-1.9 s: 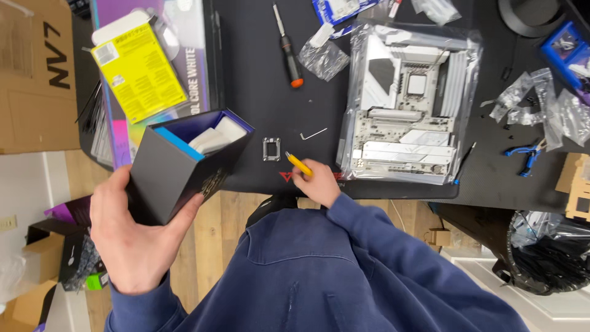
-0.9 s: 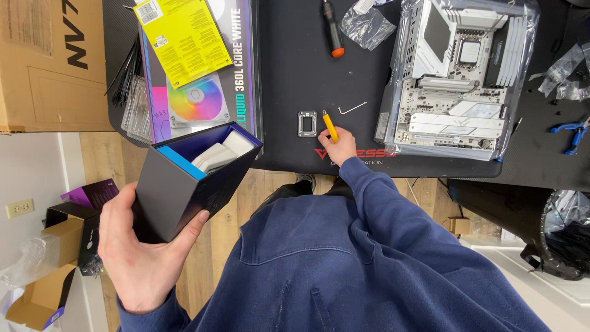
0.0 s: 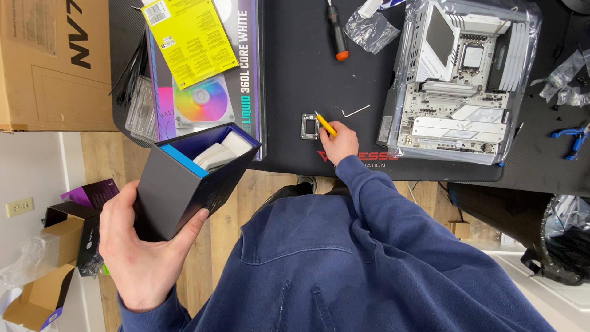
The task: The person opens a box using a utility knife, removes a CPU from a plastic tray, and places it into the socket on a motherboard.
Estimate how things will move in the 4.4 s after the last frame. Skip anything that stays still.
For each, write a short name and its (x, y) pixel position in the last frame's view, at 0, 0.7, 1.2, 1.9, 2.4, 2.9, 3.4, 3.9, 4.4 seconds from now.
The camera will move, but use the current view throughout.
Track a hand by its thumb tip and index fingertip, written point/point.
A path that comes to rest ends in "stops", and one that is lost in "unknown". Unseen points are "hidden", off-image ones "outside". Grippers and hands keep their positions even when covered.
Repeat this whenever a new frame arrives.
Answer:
dark gray fold-out CPU box with blue interior: (192, 181) (194, 177) (198, 177) (182, 191) (213, 174) (317, 138) (308, 116) (306, 132) (306, 132)
yellow utility knife: (326, 125) (323, 113) (358, 74) (373, 62) (363, 141) (405, 171) (421, 176) (367, 193) (253, 210)
metal CPU socket bracket: (310, 126) (312, 127) (346, 91) (362, 77) stops
white hexagonal clamshell case: (214, 156) (217, 154) (220, 155) (204, 168) (236, 153) hidden hidden hidden hidden
left hand: (201, 212)/(140, 185) (203, 208)/(145, 180) (205, 209)/(148, 182) (192, 220)/(135, 198) (215, 204)/(164, 175) (314, 165)/(300, 129) (318, 142)/(288, 119) (369, 218)/(363, 202) (254, 225)/(264, 217)
right hand: (322, 129)/(324, 130) (318, 124)/(324, 123) (350, 88)/(361, 87) (366, 75)/(380, 78) (356, 140)/(359, 153) (395, 172)/(388, 174) (414, 182)/(408, 182) (368, 193)/(351, 189) (292, 147)/(325, 117)

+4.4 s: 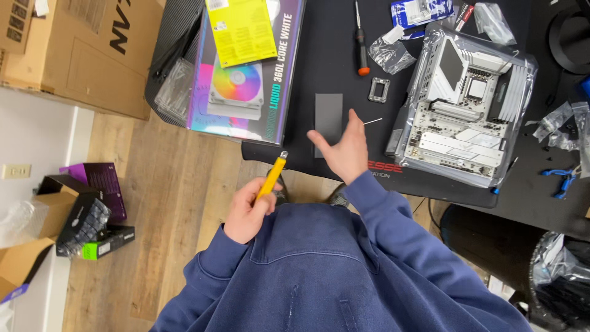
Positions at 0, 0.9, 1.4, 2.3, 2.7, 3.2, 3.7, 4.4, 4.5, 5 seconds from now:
dark gray fold-out CPU box with blue interior: (328, 122) (384, 194) (403, 192) (398, 183) (399, 178) (387, 189) (386, 190) (415, 176) (423, 181) (429, 204)
yellow utility knife: (271, 179) (303, 163) (342, 130) (348, 118) (354, 115) (346, 158) (334, 219) (295, 134) (311, 133) (317, 82)
left hand: (270, 193)/(280, 188) (279, 180)/(299, 184) (318, 144)/(329, 126) (319, 133)/(330, 119) (323, 130)/(334, 117) (315, 182)/(327, 158) (303, 226)/(317, 204) (286, 144)/(292, 135) (299, 146)/(303, 125) (331, 108)/(311, 80)
right hand: (315, 130)/(348, 110) (424, 209)/(418, 188) (446, 201)/(427, 155) (432, 185)/(410, 148) (438, 188)/(412, 152) (427, 198)/(406, 173) (421, 199)/(407, 179) (447, 206)/(443, 176) (454, 213)/(452, 185) (464, 230)/(460, 205)

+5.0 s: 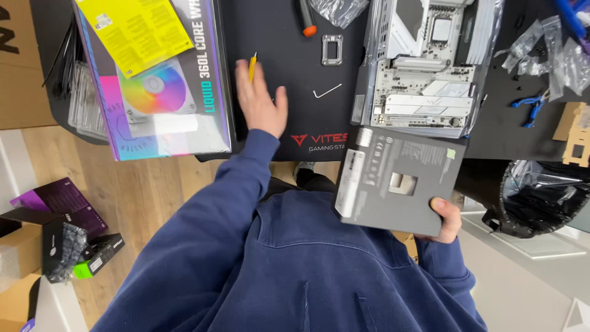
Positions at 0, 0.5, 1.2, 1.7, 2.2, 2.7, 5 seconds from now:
dark gray fold-out CPU box with blue interior: (400, 181) (304, 115) (284, 114) (280, 117) (282, 122) (281, 116) (274, 82)
yellow utility knife: (253, 70) (240, 84) stops
left hand: (278, 92)/(246, 67) (305, 167)/(285, 122) (277, 156)/(268, 125) (270, 163)/(258, 130) (268, 167)/(257, 135) (280, 170)/(277, 149) outside
right hand: (436, 204)/(430, 175) (307, 133)/(326, 100) (271, 138)/(305, 99) (281, 131)/(314, 97) (308, 170)/(315, 132) (318, 147)/(318, 138) (327, 97)/(348, 75)

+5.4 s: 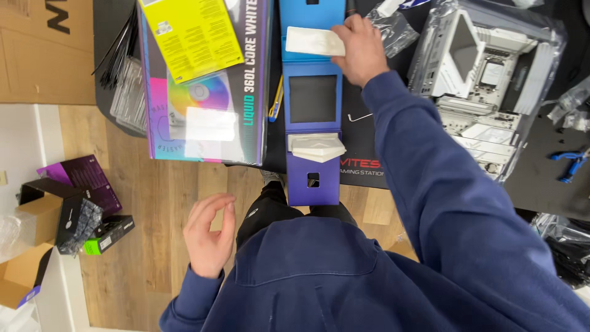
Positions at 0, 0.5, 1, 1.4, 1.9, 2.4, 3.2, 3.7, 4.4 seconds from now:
white hexagonal clamshell case: (318, 148) (318, 148) (315, 150) (329, 179) (326, 212) (343, 241) (334, 235) (333, 237) (328, 237)
CPU in clear plastic tray: hidden hidden hidden hidden hidden hidden (301, 239) (303, 239) (322, 261)
left hand: (229, 202)/(235, 200) (206, 213)/(212, 209) (257, 198)/(260, 192) (301, 212)/(291, 174) (326, 251)/(327, 190) (333, 295)/(349, 223) (260, 217)/(314, 196) (260, 212)/(317, 203) (289, 221)/(334, 214)
right hand: (333, 59)/(335, 27) (327, 69)/(325, 25) (321, 163)/(316, 143) (335, 192)/(336, 152) (342, 212)/(355, 170) (340, 261)/(372, 188) (412, 254)/(363, 203) (389, 238)/(406, 225) (319, 269)/(327, 243)

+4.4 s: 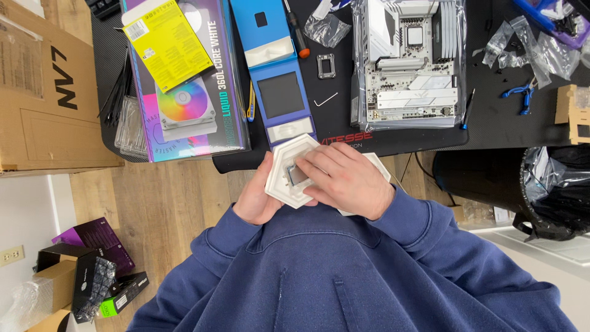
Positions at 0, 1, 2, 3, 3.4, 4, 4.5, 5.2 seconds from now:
white hexagonal clamshell case: (309, 173) (316, 173) (243, 165) (284, 143) (284, 142) (279, 111) (294, 125) (294, 126)
CPU in clear plastic tray: (299, 173) (318, 162) (330, 124) stops
left hand: (266, 152)/(308, 151) (259, 149)/(303, 152) (163, 163)/(209, 148) (291, 162)/(280, 127) (298, 168)/(288, 132) (275, 122)/(269, 111) (284, 133)/(284, 121) (286, 134)/(286, 122)
right hand: (302, 190)/(301, 162) (335, 172)/(318, 159) (337, 135)/(334, 120) (295, 173)/(291, 150) (297, 161)/(291, 154) (319, 119)/(324, 106) (331, 152)/(329, 150) (326, 92)/(329, 87)

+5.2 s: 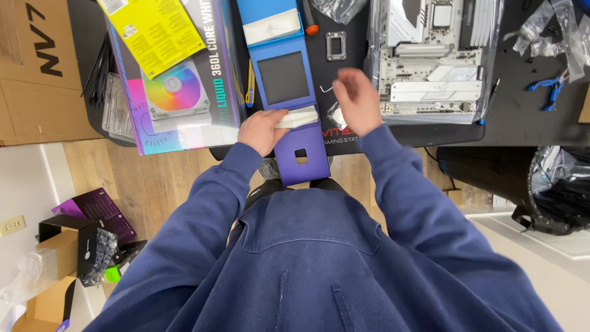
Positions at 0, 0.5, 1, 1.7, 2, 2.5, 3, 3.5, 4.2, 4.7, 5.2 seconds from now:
dark gray fold-out CPU box with blue interior: (284, 79) (284, 79) (284, 79) (284, 79) (284, 79) (284, 79) (281, 78) (278, 78) (299, 149) (291, 149) (289, 155)
white rectangular packaging insert: (272, 27) (256, 17) (291, 118) (288, 121) (288, 122) (292, 119) (293, 120) (294, 120) hidden hidden hidden
black and orange screwdriver: (308, 14) (308, 14) (308, 14) (308, 14) (308, 14) (308, 14) outside outside outside stops
left hand: (287, 126)/(287, 112) (284, 130)/(285, 113) (286, 124)/(282, 111) (276, 133)/(280, 107) (276, 134)/(281, 107) (274, 134)/(280, 108) (274, 138)/(281, 111) (275, 137)/(282, 111) (278, 136)/(278, 117) (266, 117)/(271, 111) (276, 131)/(271, 115)
right hand: (333, 84)/(338, 77) (292, 29)/(274, 12) (314, 125)/(296, 105) (311, 129)/(296, 109) (302, 135)/(291, 89) (296, 24)/(302, 31) (298, 30)/(303, 33) (299, 35)/(290, 22) (321, 115)/(301, 99) (327, 124)/(304, 103) (334, 127)/(304, 110)

